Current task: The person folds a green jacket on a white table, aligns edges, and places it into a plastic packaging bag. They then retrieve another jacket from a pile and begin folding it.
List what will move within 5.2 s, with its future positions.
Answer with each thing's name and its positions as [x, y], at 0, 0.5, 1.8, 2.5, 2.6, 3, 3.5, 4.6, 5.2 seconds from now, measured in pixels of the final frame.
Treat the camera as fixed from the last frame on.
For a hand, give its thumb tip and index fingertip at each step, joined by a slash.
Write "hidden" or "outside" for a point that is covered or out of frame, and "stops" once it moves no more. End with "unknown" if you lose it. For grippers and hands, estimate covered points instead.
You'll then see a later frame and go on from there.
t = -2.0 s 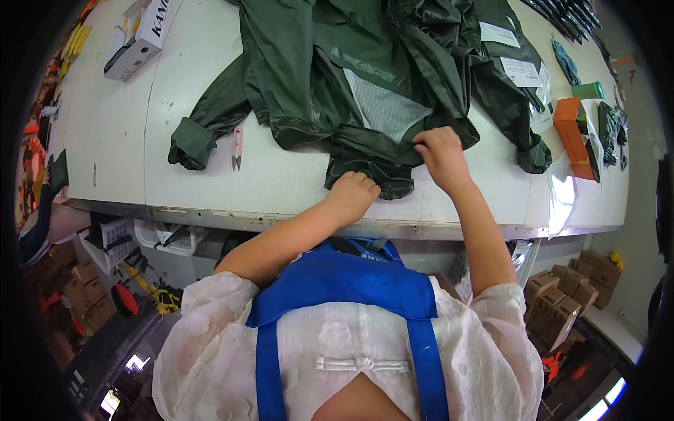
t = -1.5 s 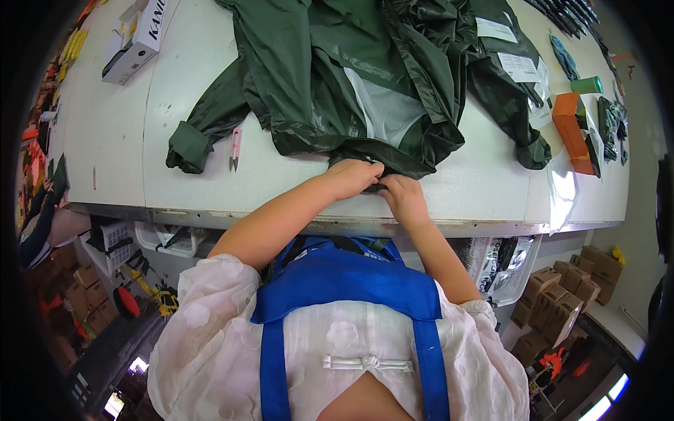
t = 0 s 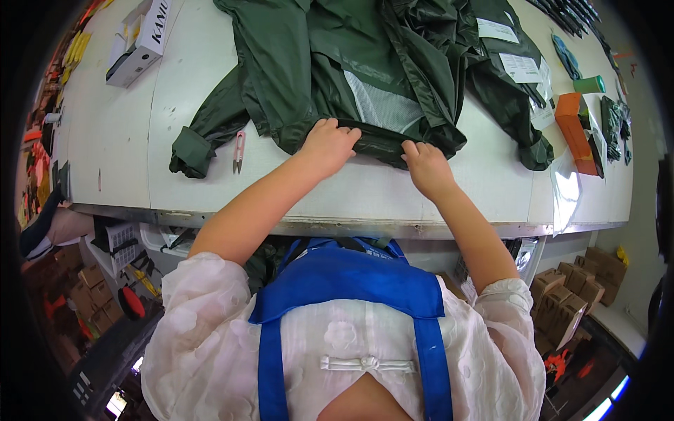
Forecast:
dark green rain jacket: [353, 61] [349, 57] [344, 63] [340, 63] [338, 62] [336, 62] [334, 65] [311, 53] [272, 74]
left hand: [351, 152]/[353, 135] [400, 158]/[401, 148] [397, 162]/[391, 160] [343, 139]/[337, 139] [338, 135]/[331, 135] [343, 143]/[341, 140] [316, 122]/[311, 122] [238, 202]/[227, 180] [240, 211]/[231, 186]
right hand: [405, 156]/[409, 150] [420, 150]/[418, 139] [416, 167]/[419, 161] [362, 150]/[366, 143] [361, 147]/[366, 144] [359, 147]/[363, 144] [361, 148]/[366, 146] [272, 165]/[268, 163] [270, 191]/[271, 181]

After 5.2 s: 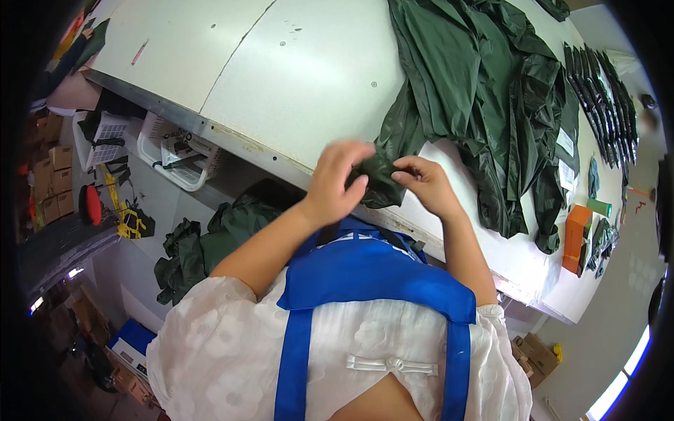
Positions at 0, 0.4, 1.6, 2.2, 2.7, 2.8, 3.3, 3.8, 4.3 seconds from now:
dark green rain jacket: [479, 95] [483, 101] [500, 90] [467, 95] [443, 141] [449, 144] [414, 126] [459, 143] [473, 146]
pink thread snips: hidden [458, 177] [458, 199] [461, 178] [499, 163] [506, 160] [535, 148] [502, 230] [537, 210]
left hand: [362, 179]/[378, 152] [396, 178]/[403, 169] [350, 162]/[347, 155] [278, 256]/[286, 244] [352, 85]/[359, 58] [352, 89]/[358, 75] [217, 63]/[191, 52] [497, 105]/[488, 69] [424, 7]/[425, 5]
right hand: [395, 176]/[394, 166] [427, 191]/[425, 177] [438, 193]/[446, 191] [449, 182]/[455, 176] [491, 289]/[497, 288] [508, 284]/[510, 282] [526, 148]/[531, 142] [489, 235]/[489, 225] [533, 204]/[539, 209]

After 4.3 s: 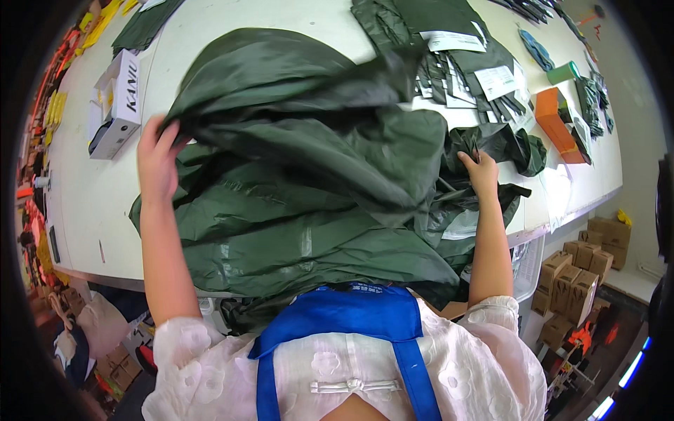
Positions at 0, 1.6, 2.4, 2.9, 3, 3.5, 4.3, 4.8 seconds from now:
dark green rain jacket: [321, 184] [251, 254] [284, 219] [272, 220] [269, 224] [275, 230] [294, 224] [290, 226]
pink thread snips: [475, 155] [404, 273] hidden hidden hidden hidden hidden [415, 177]
left hand: [175, 128]/[179, 119] [301, 247]/[318, 193] [282, 247]/[263, 198] [223, 213]/[224, 202] [197, 216]/[194, 210] [155, 195]/[128, 189] [251, 165]/[244, 161] [242, 160]/[238, 158]
right hand: [468, 151]/[482, 146] [396, 254]/[385, 247] [595, 53]/[588, 42] [407, 164]/[417, 141] [441, 152]/[445, 135] [379, 210]/[391, 182] [386, 184]/[391, 173] [398, 186]/[401, 188]

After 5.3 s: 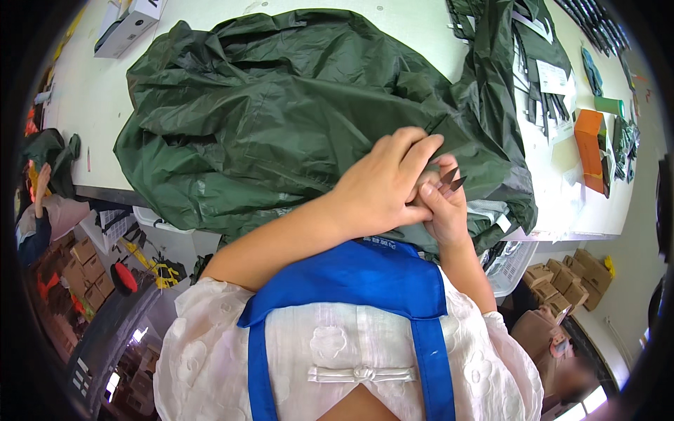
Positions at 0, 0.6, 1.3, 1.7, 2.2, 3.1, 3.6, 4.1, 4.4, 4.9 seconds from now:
dark green rain jacket: [321, 126] [335, 126] [326, 125] [324, 126] [325, 124] [328, 124] [321, 138] [319, 142] [325, 138] [332, 130]
pink thread snips: [449, 183] [458, 141] [450, 142] [440, 140] [438, 154] [441, 140] [444, 162] [447, 166] [448, 170] [451, 176]
left hand: [428, 200]/[439, 143] [420, 172]/[414, 134] [401, 140]/[399, 141] [401, 142]/[400, 144] [402, 145]/[401, 144] [404, 160]/[402, 149] [438, 95]/[431, 76] [393, 213]/[403, 197] [392, 130]/[414, 142] [391, 126]/[420, 139]
right hand: [424, 189]/[427, 159] [430, 154]/[440, 128] [447, 152]/[458, 134] [436, 155]/[446, 138] [438, 160]/[449, 144] [444, 146]/[449, 135] [401, 169]/[433, 156] [478, 116]/[460, 101] [491, 96]/[480, 98] [442, 182]/[468, 165]

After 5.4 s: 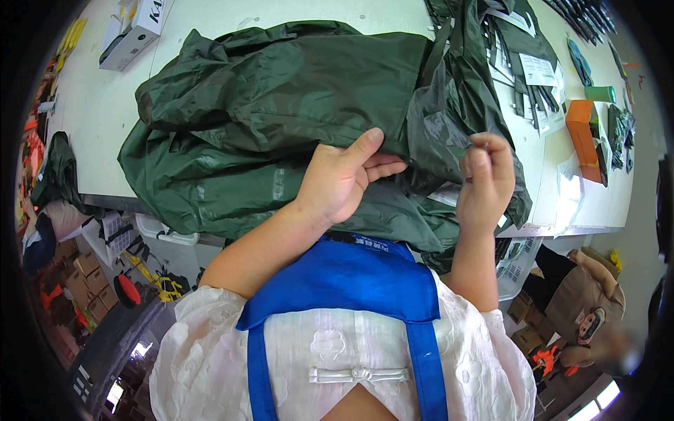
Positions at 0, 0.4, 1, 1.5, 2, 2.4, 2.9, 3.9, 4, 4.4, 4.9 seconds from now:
dark green rain jacket: [316, 126] [316, 130] [327, 126] [327, 123] [331, 125] [323, 126] [316, 125] [310, 123] [310, 124] [309, 124] [307, 142]
pink thread snips: [453, 126] [466, 105] [460, 134] [459, 121] [445, 123] [446, 136] [448, 128] [437, 137] [430, 134] [416, 140] [465, 153]
left hand: [371, 132]/[390, 130] [341, 215]/[334, 206] [385, 170]/[401, 164] [374, 162]/[393, 157] [372, 162]/[391, 156] [392, 154]/[399, 125] [385, 146]/[394, 140] [389, 146]/[396, 141] [390, 147]/[396, 141] [390, 148]/[397, 144] outside
right hand: [470, 151]/[473, 142] [435, 116]/[444, 109] [433, 133]/[434, 125] [454, 128]/[447, 126] [437, 132]/[442, 117] [413, 148]/[423, 131] [437, 143]/[445, 120] [440, 146]/[443, 125] [440, 145]/[442, 124] [433, 147]/[428, 129] [429, 139]/[454, 127]

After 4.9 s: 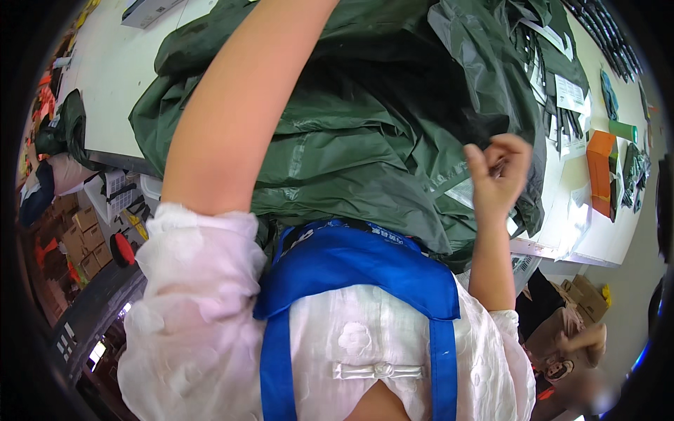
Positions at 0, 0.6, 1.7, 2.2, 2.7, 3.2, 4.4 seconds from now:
dark green rain jacket: [348, 121] [323, 131] [315, 100] [322, 106] [302, 107] [285, 109] [227, 127]
pink thread snips: [497, 168] [443, 242] [343, 86] [431, 81] [434, 72] [363, 118] [289, 121]
right hand: [466, 146]/[492, 141] [449, 240]/[447, 229] [332, 90]/[361, 83] [405, 85]/[413, 97] [406, 71]/[413, 85] [352, 120]/[351, 101] [281, 133]/[289, 112]

